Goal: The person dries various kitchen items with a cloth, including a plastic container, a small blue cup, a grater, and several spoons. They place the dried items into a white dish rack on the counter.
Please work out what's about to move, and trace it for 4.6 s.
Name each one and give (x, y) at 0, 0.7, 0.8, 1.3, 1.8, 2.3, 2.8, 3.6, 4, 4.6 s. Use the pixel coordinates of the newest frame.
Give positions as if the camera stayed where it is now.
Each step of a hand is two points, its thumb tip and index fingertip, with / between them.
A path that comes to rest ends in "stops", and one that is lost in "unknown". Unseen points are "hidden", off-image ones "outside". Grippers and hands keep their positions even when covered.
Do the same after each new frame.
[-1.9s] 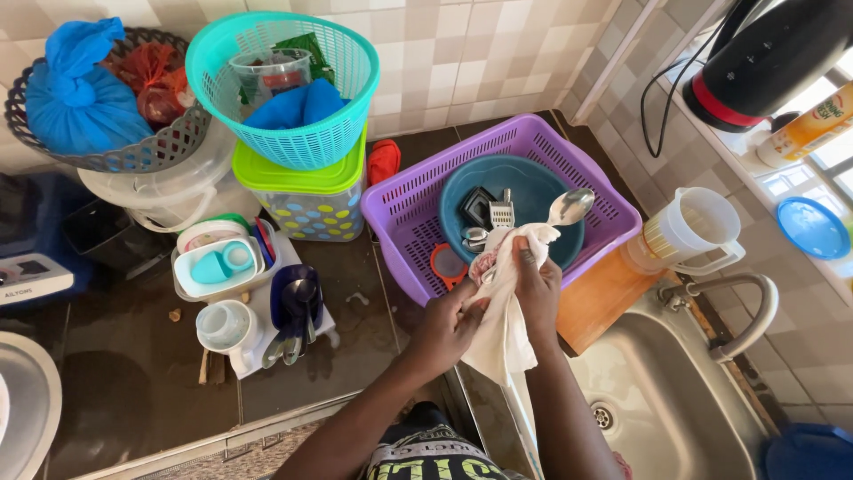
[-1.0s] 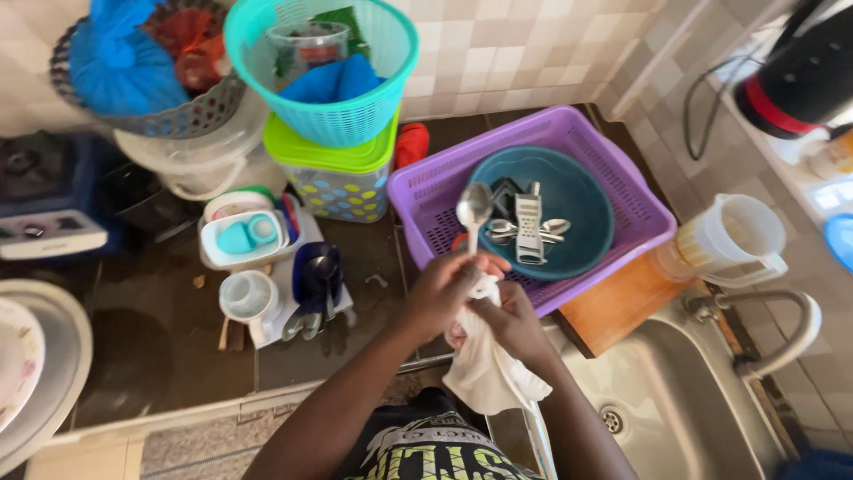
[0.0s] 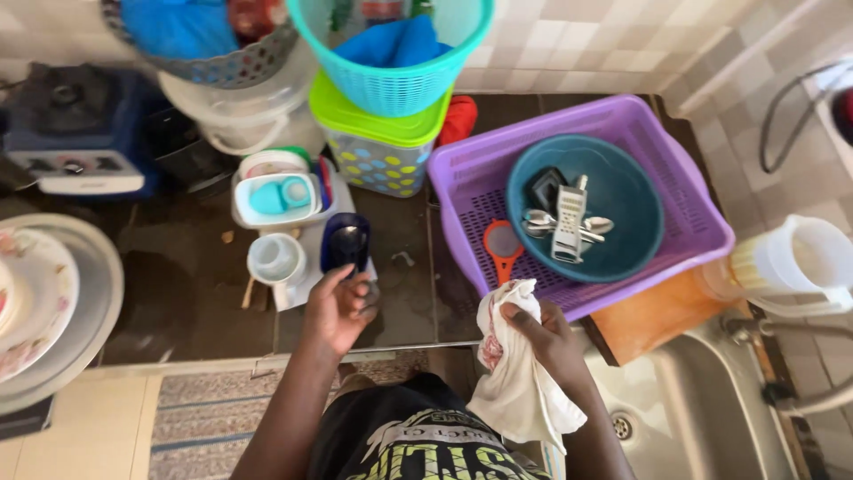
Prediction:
white cloth: (517, 373) (746, 435) (768, 435) (726, 413) (694, 293) (595, 289) (576, 298) (564, 316) (589, 292) (551, 328)
steel spoon: hidden hidden hidden hidden (592, 213) (595, 228) (576, 230) (562, 240) (635, 202) (581, 214)
left hand: (352, 268)/(365, 278) (569, 222)/(571, 220) (564, 221)/(565, 217) (569, 208)/(566, 209) (576, 195)/(596, 185) (584, 228)/(598, 220) (559, 237)/(570, 227) (555, 220)/(564, 217) (597, 305)/(586, 282) (593, 234)/(611, 251)
right hand: (508, 305)/(498, 320) (742, 372)/(726, 361) (756, 380)/(739, 367) (763, 370)/(743, 353) (699, 274)/(720, 255) (570, 257)/(581, 235) (556, 256)/(574, 235) (550, 287)/(564, 268) (605, 253)/(602, 240) (559, 275)/(557, 260)

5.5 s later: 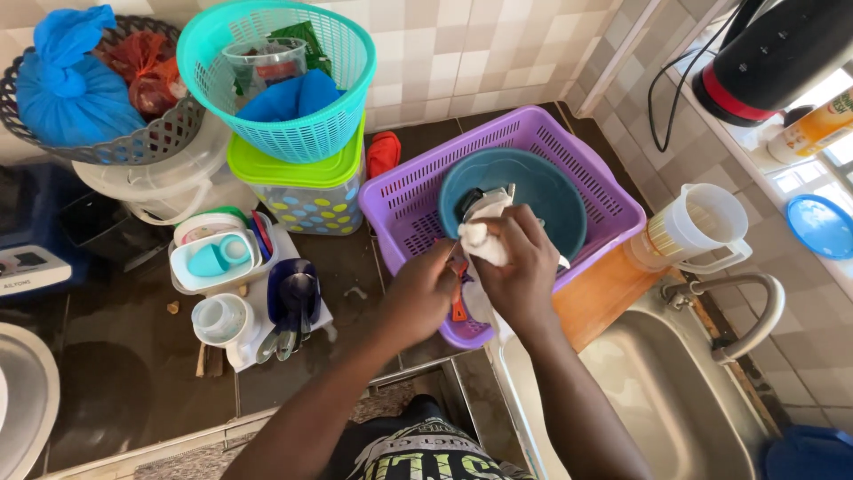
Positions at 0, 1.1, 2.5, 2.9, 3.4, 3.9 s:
white cloth: (482, 253) (526, 248) (448, 265) (483, 276) (596, 276) (684, 319)
steel spoon: (458, 249) (448, 255) (428, 296) (301, 291) hidden hidden
left hand: (455, 268)/(465, 247) (438, 275)/(441, 271) (415, 317)/(424, 310) (306, 322)/(298, 318) (331, 284)/(324, 286) (477, 237)/(479, 236)
right hand: (475, 245)/(484, 223) (551, 195)/(559, 192) (456, 247)/(466, 235) (508, 226)/(509, 225) (641, 233)/(629, 216) (708, 262)/(688, 241)

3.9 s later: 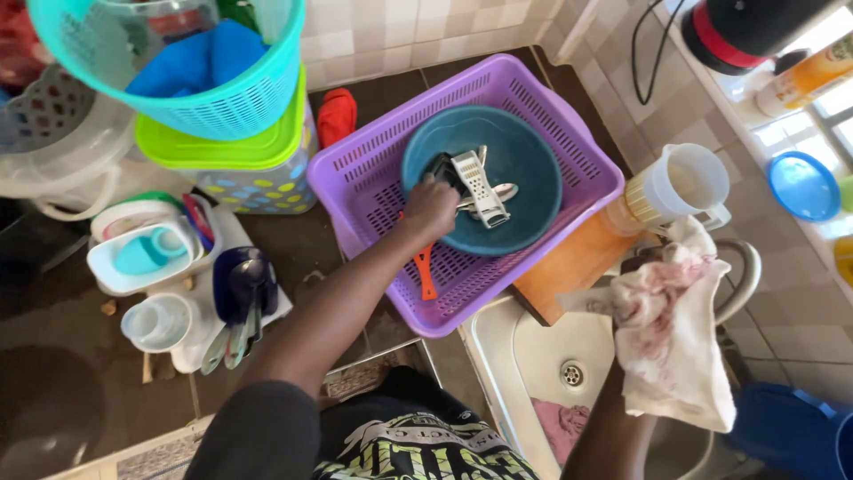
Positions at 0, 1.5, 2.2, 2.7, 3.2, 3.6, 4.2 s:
white cloth: (669, 327) (514, 251) (464, 236) (455, 250) (502, 241) (444, 241) (426, 255)
steel spoon: (496, 195) (465, 231) (453, 242) (447, 251) (437, 231) (434, 248) (417, 260)
left hand: (446, 210)/(449, 208) (447, 242)/(443, 242) (449, 270)/(472, 238) (439, 274)/(458, 248) (425, 259)/(437, 257) (423, 282)/(431, 256) (413, 276)/(417, 259)
right hand: (702, 264)/(680, 234) (529, 194)/(527, 181) (468, 224)/(487, 202) (459, 218)/(475, 196) (520, 201)/(540, 187) (443, 239)/(450, 213) (431, 252)/(432, 227)

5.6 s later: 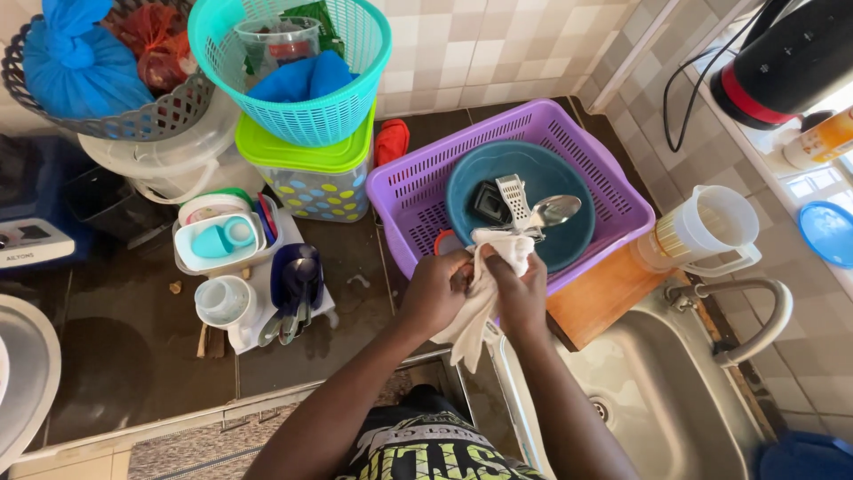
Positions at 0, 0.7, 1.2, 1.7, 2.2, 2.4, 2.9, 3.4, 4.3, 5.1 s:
white cloth: (482, 291) (515, 278) (511, 293) (462, 315) (445, 328) (435, 346) (459, 355) (610, 344) (647, 370) (542, 248)
steel spoon: (533, 221) (583, 211) (569, 208) (477, 208) (431, 201) (353, 221) (309, 285) stops
steel spoon: (490, 231) (490, 231) (490, 231) (490, 231) (490, 231) (490, 231) (490, 231) (490, 231) (519, 235) (538, 214)
left hand: (472, 275)/(482, 257) (496, 279)/(488, 249) (466, 280)/(473, 257) (478, 215)/(498, 231) (438, 229)/(462, 249) (370, 236)/(396, 257) (326, 296)/(329, 305) (414, 276)/(418, 281) (520, 227)/(519, 220) (533, 222)/(534, 217)
right hand: (493, 251)/(490, 240) (538, 234)/(529, 225) (533, 238)/(522, 235) (468, 275)/(462, 261) (436, 287)/(433, 279) (420, 318)/(419, 312) (444, 309)/(446, 299) (582, 290)/(566, 284) (673, 306)/(656, 295) (527, 236)/(542, 218)

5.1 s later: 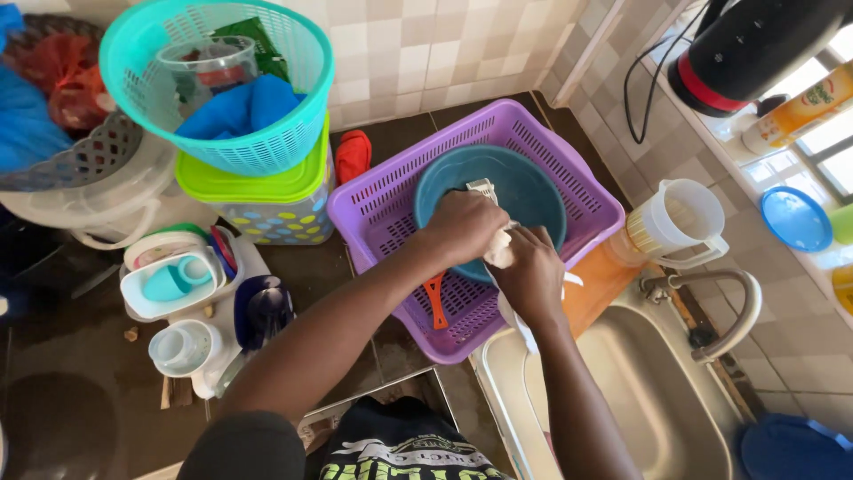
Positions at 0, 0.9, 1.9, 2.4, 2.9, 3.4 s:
white cloth: (504, 267) (492, 313) (468, 329) (451, 353) (480, 272) (464, 285)
steel spoon: (498, 229) (484, 217) (485, 216) (428, 214) (441, 234) (442, 265)
left hand: (494, 238)/(494, 232) (485, 197)/(478, 193) (484, 239)/(498, 249) (431, 218)/(444, 242) (429, 264)/(436, 257) (428, 292)/(436, 276)
right hand: (487, 256)/(502, 236) (478, 274)/(481, 267) (469, 278)/(468, 270) (437, 324)/(444, 313) (470, 251)/(492, 235) (454, 253)/(471, 241)

